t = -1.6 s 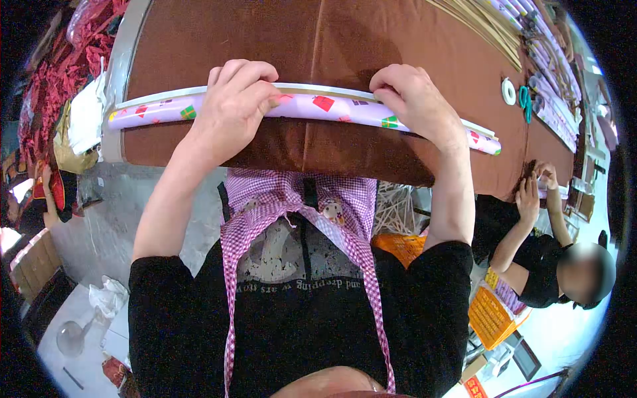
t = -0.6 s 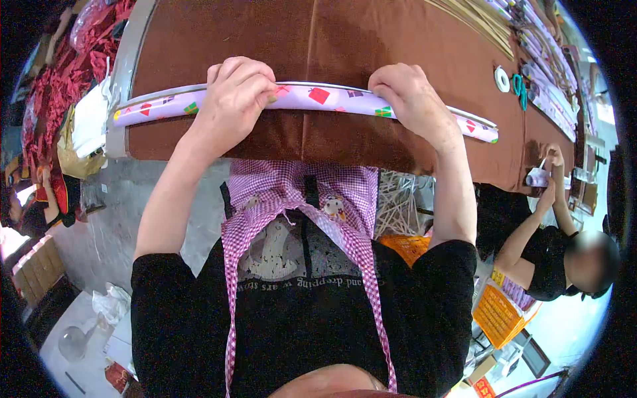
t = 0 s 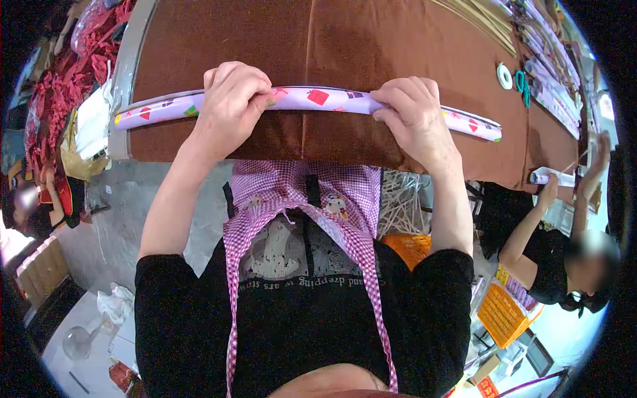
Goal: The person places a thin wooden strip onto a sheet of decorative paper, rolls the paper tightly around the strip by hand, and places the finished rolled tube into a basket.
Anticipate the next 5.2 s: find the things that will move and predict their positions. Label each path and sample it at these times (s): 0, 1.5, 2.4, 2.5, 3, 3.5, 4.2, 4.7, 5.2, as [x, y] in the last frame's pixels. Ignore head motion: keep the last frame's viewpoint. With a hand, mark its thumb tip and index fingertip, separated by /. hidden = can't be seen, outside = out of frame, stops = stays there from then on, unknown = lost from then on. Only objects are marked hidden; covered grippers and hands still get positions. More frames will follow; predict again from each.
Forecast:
purple patterned paper roll: [311, 99] [373, 99] [387, 110] [387, 110] [389, 108] [382, 108] [383, 109] stops
left hand: [269, 97]/[265, 95] [346, 108]/[360, 96] [347, 116]/[362, 102] [347, 115]/[361, 102] [347, 109]/[362, 99] [349, 112]/[366, 101] [352, 114]/[365, 104] [350, 116]/[370, 107] [348, 118]/[367, 108]
right hand: [381, 113]/[378, 98] [383, 119]/[382, 104] [494, 134]/[495, 143] [496, 137]/[496, 145] [501, 141]/[495, 141] [501, 141]/[497, 145] [466, 102]/[498, 89] [372, 117]/[421, 76] [378, 133]/[427, 96]

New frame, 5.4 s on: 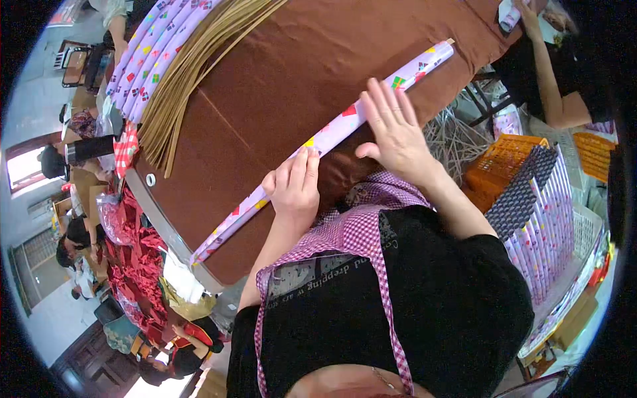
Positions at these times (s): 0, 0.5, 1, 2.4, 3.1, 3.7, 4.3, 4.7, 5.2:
right hand: [354, 156]/[366, 92] [354, 60]/[380, 19] [365, 108]/[360, 46] [369, 117]/[386, 61] [415, 40]/[438, 10] [437, 22]/[462, 5] [447, 18]/outside [377, 110]/[367, 91] [373, 111]/[367, 103]

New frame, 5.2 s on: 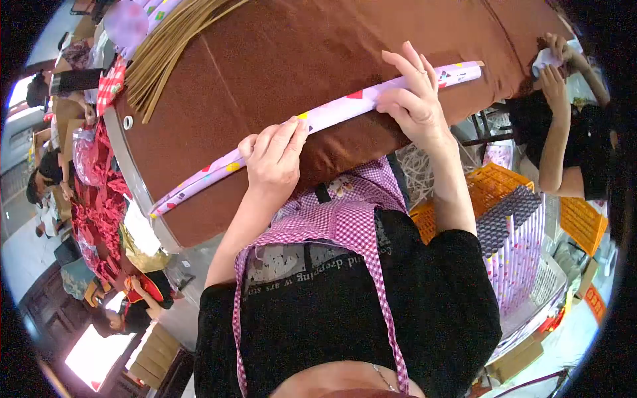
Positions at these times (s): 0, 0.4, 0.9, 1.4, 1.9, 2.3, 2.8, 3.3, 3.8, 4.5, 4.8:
purple patterned paper roll: [324, 115] [324, 116] [323, 117] [322, 117] [311, 122] [303, 125] [314, 120] [307, 120] [319, 121] [324, 118] [323, 117]
right hand: [382, 106]/[380, 96] [383, 106]/[380, 95] [386, 106]/[382, 99] [417, 85]/[410, 69] [367, 72]/[372, 37] [302, 117]/[294, 62] [340, 94]/[346, 32] [280, 116]/[274, 63] [289, 103]/[298, 42] [421, 32]/[459, 4] [462, 36]/[490, 22]

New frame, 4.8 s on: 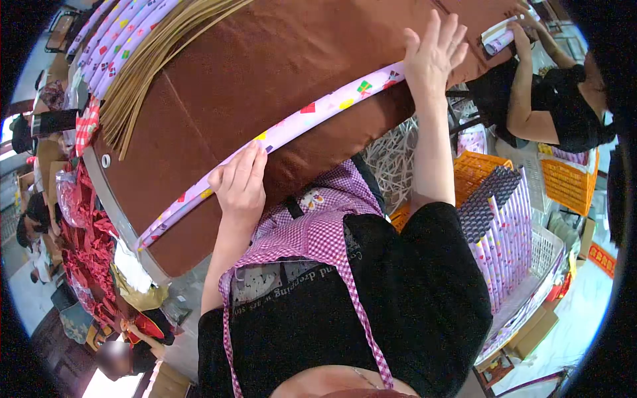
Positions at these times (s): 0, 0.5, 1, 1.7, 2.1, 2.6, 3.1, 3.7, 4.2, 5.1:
purple patterned paper roll: [279, 133] [273, 137] [260, 147] [233, 160] [238, 144] [232, 142] [225, 146] [212, 160] [220, 151] [219, 154]
left hand: [258, 163]/[262, 150] [257, 166]/[258, 151] [261, 174]/[256, 158] [285, 184]/[251, 153] [305, 165]/[261, 124] [303, 161]/[250, 126] [290, 166]/[230, 143] [232, 130]/[159, 127] [203, 113]/[158, 122] [213, 135]/[169, 135]
right hand: [404, 31]/[430, 11] [366, 43]/[373, 9] [294, 146]/[253, 130] [293, 142]/[260, 129] [292, 136]/[274, 123] [287, 139]/[259, 121] [281, 141]/[256, 121] [280, 141]/[256, 121] [279, 143]/[254, 123] [283, 148]/[254, 123]

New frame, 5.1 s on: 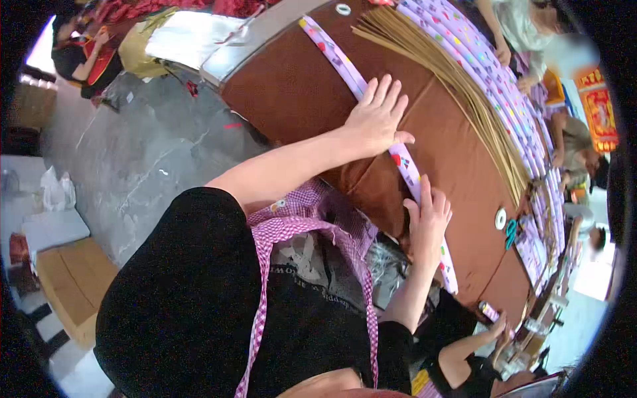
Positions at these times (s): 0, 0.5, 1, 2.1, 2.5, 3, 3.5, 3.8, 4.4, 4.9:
purple patterned paper roll: [393, 145] [391, 129] [387, 126] [394, 144] [386, 133] [388, 136] [387, 133] stops
left hand: [410, 140]/[403, 96] [408, 137]/[403, 98] [401, 142]/[389, 95] [387, 81]/[349, 36] [392, 97]/[358, 58] [385, 106]/[356, 64] [340, 40]/[295, 22] [344, 54]/[297, 16] [329, 47]/[303, 18] [324, 37]/[296, 11]
right hand: [410, 200]/[430, 176] [394, 151]/[401, 143] [393, 150]/[400, 134] stops

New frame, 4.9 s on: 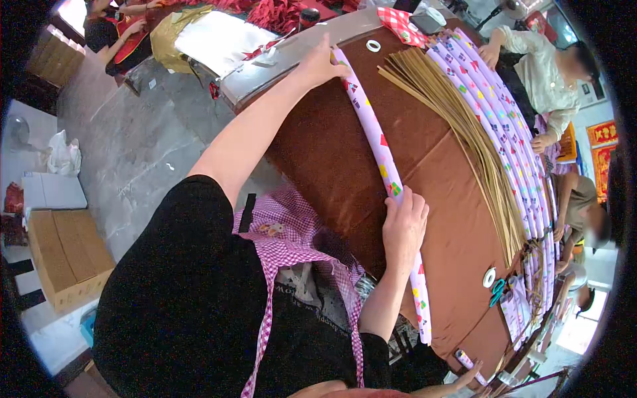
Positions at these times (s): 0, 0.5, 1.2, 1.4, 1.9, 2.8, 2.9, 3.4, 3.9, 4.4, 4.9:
purple patterned paper roll: [392, 181] [393, 181] [394, 182] [392, 181] [397, 185] [402, 198] stops
left hand: [349, 73]/[328, 40] [343, 67]/[327, 34] [339, 52]/[331, 33] [338, 50]/[332, 36] [338, 55]/[336, 42] [342, 88]/[334, 72] [355, 107]/[339, 75] [343, 104]/[335, 76] [330, 79]/[326, 75] [330, 92]/[324, 94] [352, 170]/[365, 133]
right hand: [392, 200]/[406, 188] [392, 200]/[406, 188] [392, 200]/[406, 187] [392, 200]/[406, 187] [401, 208]/[411, 196] [419, 241]/[431, 221] stops

